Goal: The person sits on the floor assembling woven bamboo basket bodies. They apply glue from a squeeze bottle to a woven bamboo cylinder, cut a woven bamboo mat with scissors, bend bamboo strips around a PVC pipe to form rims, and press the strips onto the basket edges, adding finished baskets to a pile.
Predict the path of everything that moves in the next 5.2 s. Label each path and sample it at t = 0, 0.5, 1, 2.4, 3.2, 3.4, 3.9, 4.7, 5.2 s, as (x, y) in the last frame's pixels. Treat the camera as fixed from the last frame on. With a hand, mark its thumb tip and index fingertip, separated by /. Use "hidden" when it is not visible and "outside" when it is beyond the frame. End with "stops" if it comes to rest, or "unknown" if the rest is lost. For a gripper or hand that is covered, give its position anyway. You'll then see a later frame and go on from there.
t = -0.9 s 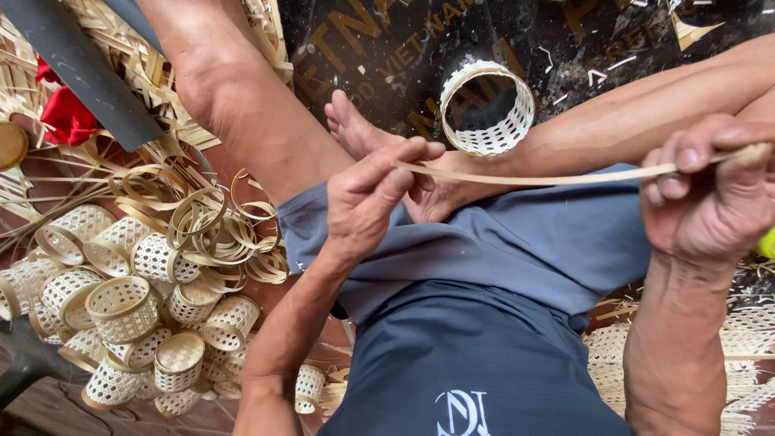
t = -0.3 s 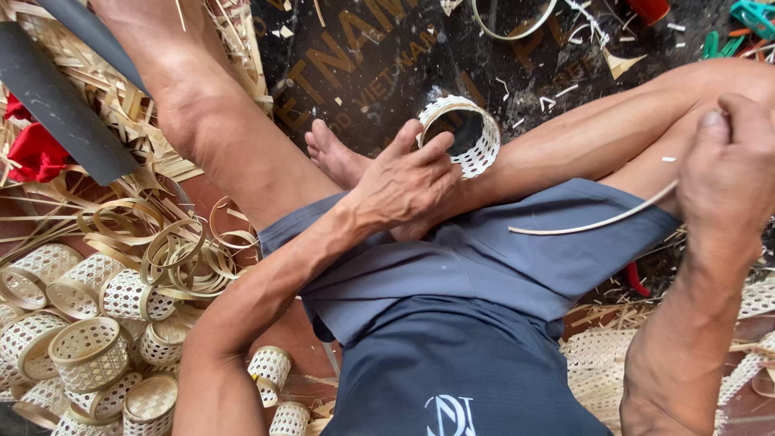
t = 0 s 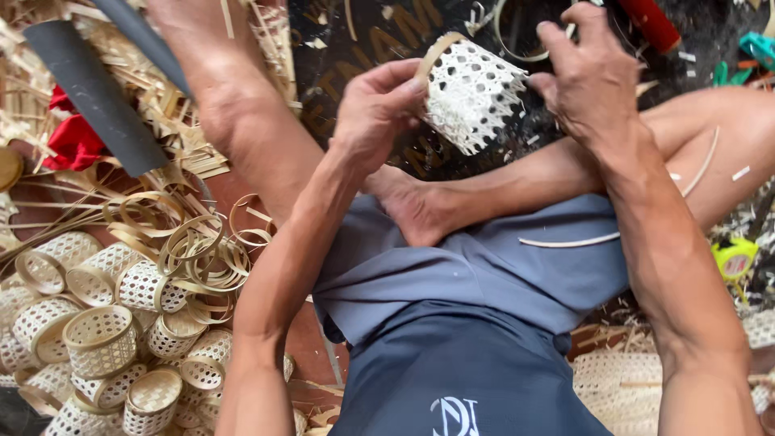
woven bamboo cylinder: (472, 93) (447, 94) stops
bamboo rim ring: (533, 27) (495, 108) (482, 113) (476, 144) (471, 169) (447, 173) (467, 270) (472, 259) (456, 246)
left hand: (428, 86)/(434, 68) (410, 92)/(400, 68) (411, 112)/(415, 99) (446, 145)/(440, 112) (415, 176)/(423, 158) (414, 192)/(439, 204) (436, 256)/(443, 284) (430, 236)/(444, 262) (402, 224)/(427, 250)
right hand: (547, 80)/(556, 44) (548, 102)/(539, 76) (519, 92)/(516, 67) (508, 115)/(510, 104) (476, 210)/(492, 201) (453, 230)/(458, 217) (492, 241)/(478, 217) (476, 228)/(475, 195) (488, 201)/(486, 183)

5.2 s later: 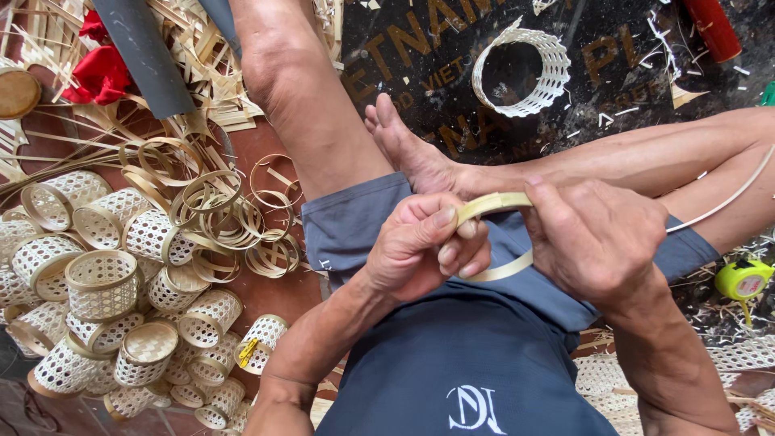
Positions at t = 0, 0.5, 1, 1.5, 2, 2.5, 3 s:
woven bamboo cylinder: (521, 71) (521, 71) (521, 71) (510, 96) (506, 94) (501, 94) (502, 100)
bamboo rim ring: (496, 235) (516, 209) (527, 115) (508, 86) (505, 85) (500, 87) (501, 91)
left hand: (441, 207)/(463, 236) (492, 253)/(496, 246) (499, 121)/(491, 86) (478, 83)/(477, 55) (485, 80)/(486, 54) (497, 45)/(516, 31) (489, 39)/(508, 16)
right hand: (531, 193)/(535, 174) (566, 161)/(537, 158) (566, 93)/(572, 69) (541, 70)/(553, 60) (536, 60)/(548, 54) (528, 47)/(537, 47) (535, 34)/(515, 42)

